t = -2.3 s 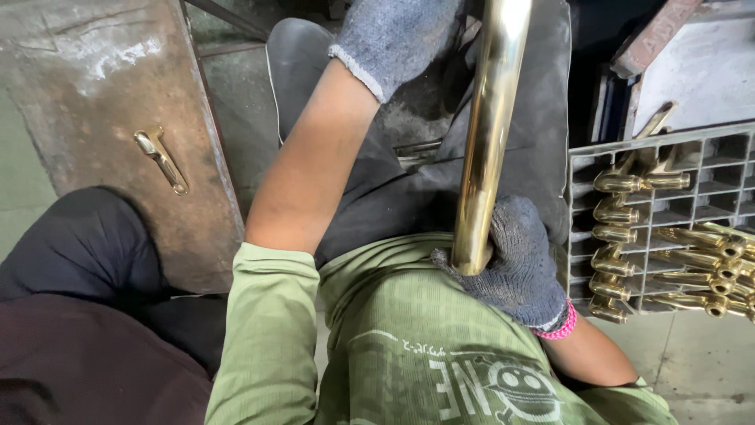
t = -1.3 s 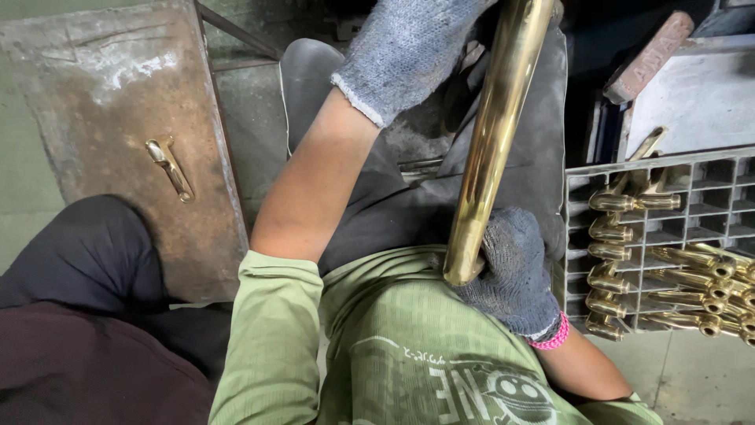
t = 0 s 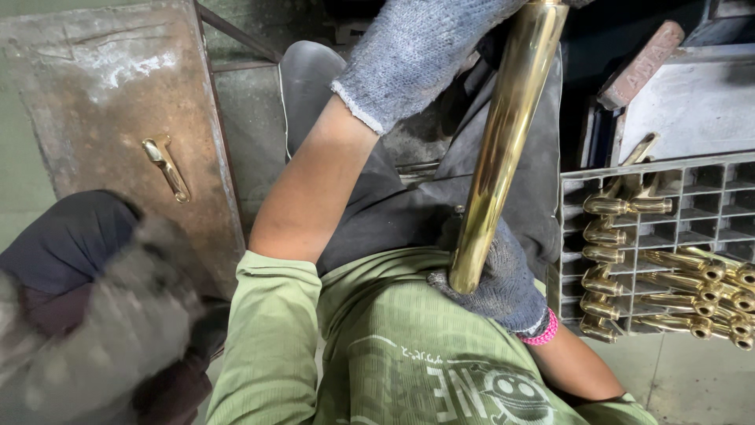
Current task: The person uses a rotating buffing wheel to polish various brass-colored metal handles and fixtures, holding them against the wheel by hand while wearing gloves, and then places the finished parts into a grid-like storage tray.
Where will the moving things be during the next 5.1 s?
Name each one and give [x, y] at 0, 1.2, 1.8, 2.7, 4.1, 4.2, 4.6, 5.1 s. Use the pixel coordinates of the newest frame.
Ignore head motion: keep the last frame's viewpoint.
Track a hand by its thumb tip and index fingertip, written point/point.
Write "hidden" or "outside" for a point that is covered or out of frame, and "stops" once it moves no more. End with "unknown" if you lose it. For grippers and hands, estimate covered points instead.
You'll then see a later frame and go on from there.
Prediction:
long brass faucet: [504, 144] [500, 145] [497, 144] [485, 147] [476, 150] [480, 148] [485, 148] [490, 152]
left hand: [484, 39]/[497, 25] [480, 39]/[497, 18] [472, 38]/[490, 15] [461, 33]/[478, 9] unknown
right hand: [432, 278]/[455, 223] [431, 281]/[453, 230] [432, 284]/[463, 220] [435, 285]/[456, 233] [453, 280]/[465, 236] [454, 281]/[463, 237] [452, 288]/[469, 241] [491, 273]/[490, 230]

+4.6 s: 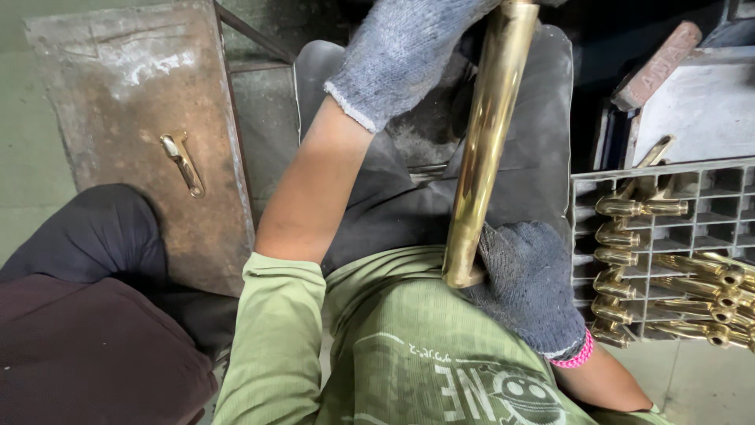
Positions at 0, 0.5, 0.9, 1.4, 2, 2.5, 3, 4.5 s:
long brass faucet: [487, 142] [492, 145] [490, 147] [488, 147] [486, 149] [477, 148] [480, 97] [497, 20]
left hand: [470, 31]/outside [473, 28]/outside [471, 34]/outside [469, 25]/outside [460, 32]/outside [459, 20]/outside [375, 7]/[391, 15] [384, 0]/[396, 13]
right hand: [453, 280]/[471, 234] [492, 266]/[492, 223] [500, 266]/[497, 232] [488, 281]/[489, 231] [473, 286]/[477, 237] [483, 277]/[484, 233] [542, 128]/[569, 120] [566, 11]/outside

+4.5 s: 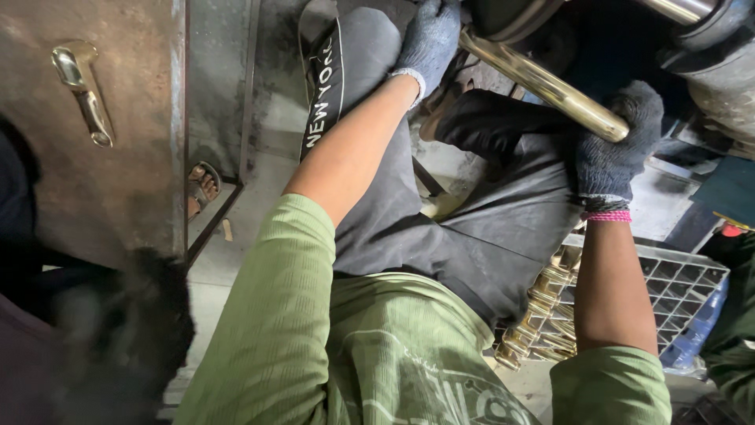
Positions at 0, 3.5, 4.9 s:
long brass faucet: [549, 87] [527, 234] [509, 218]
left hand: outside/[451, 12] [579, 98]/[623, 88] [540, 88]/[573, 81]
right hand: [603, 115]/[614, 106] [452, 323]/[463, 305] [479, 326]/[481, 307]

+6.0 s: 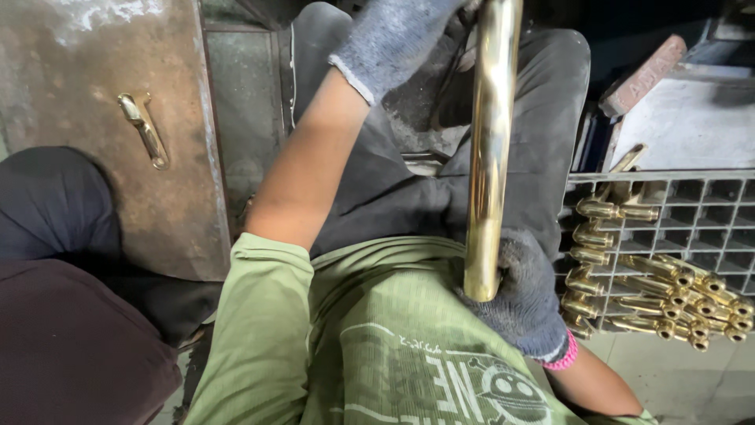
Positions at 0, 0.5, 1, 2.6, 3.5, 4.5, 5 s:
long brass faucet: [491, 144] [506, 142] [561, 174] [490, 168] [165, 174] outside outside
left hand: [446, 15]/outside outside outside outside [87, 232]/[114, 209] [106, 272]/[106, 272] [157, 124]/[113, 141]
right hand: [457, 284]/[476, 249] [462, 268]/[498, 232] [497, 283]/[516, 252] [482, 257]/[457, 257] [236, 277]/[225, 309] [209, 351]/[202, 359] [444, 131]/[450, 99]

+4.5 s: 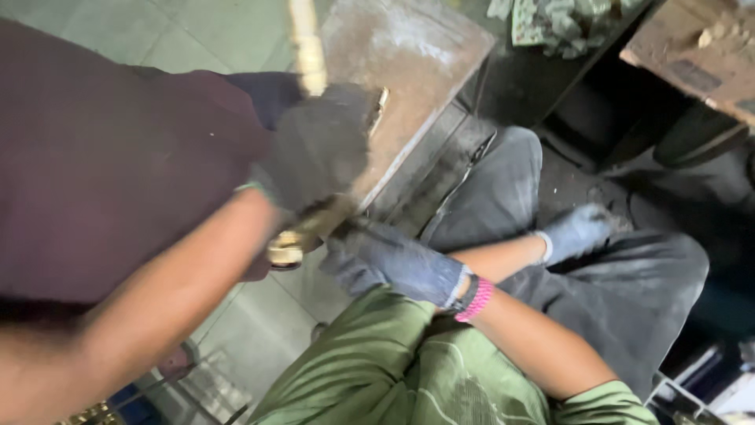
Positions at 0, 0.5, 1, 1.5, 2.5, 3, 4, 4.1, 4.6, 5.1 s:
small brass handle: [379, 111] [383, 90] [380, 86] [641, 241] [578, 199] [580, 206] [582, 185] [595, 175] [530, 142] [603, 180]
pink polishing compound bar: outside outside outside outside [653, 213] outside outside stops
left hand: [356, 148]/[351, 147] [391, 95]/[357, 83] [385, 92]/[375, 95] [638, 258]/[654, 231] [586, 211]/[591, 196] [588, 216]/[598, 200] [586, 192]/[591, 175] [597, 182]/[605, 169] [539, 149]/[541, 132] [606, 192]/[613, 186]
right hand: [355, 247]/[335, 249] [618, 246]/[637, 230] [615, 261]/[619, 248] [690, 323]/[708, 309] [659, 189]/[634, 195] outside [693, 381]/[722, 375] [702, 387]/[731, 388] outside outside

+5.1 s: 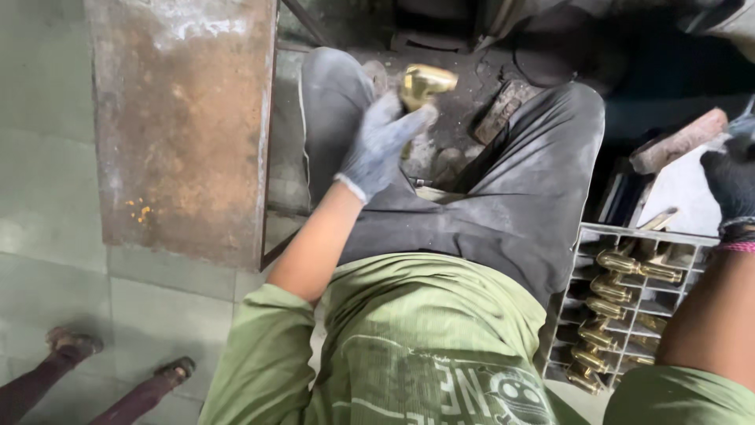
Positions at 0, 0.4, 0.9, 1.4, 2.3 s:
small brass handle: [419, 100] [463, 82] [475, 115] [455, 96] [500, 63]
left hand: [423, 115]/[430, 101] [471, 83]/[479, 88] [480, 114]/[484, 122] [476, 103]/[472, 109] [478, 14]/[480, 25]
right hand: [714, 182]/[726, 178] [478, 126]/[482, 114] [482, 143]/[468, 126] [466, 156]/[477, 150] [495, 90]/[501, 76]

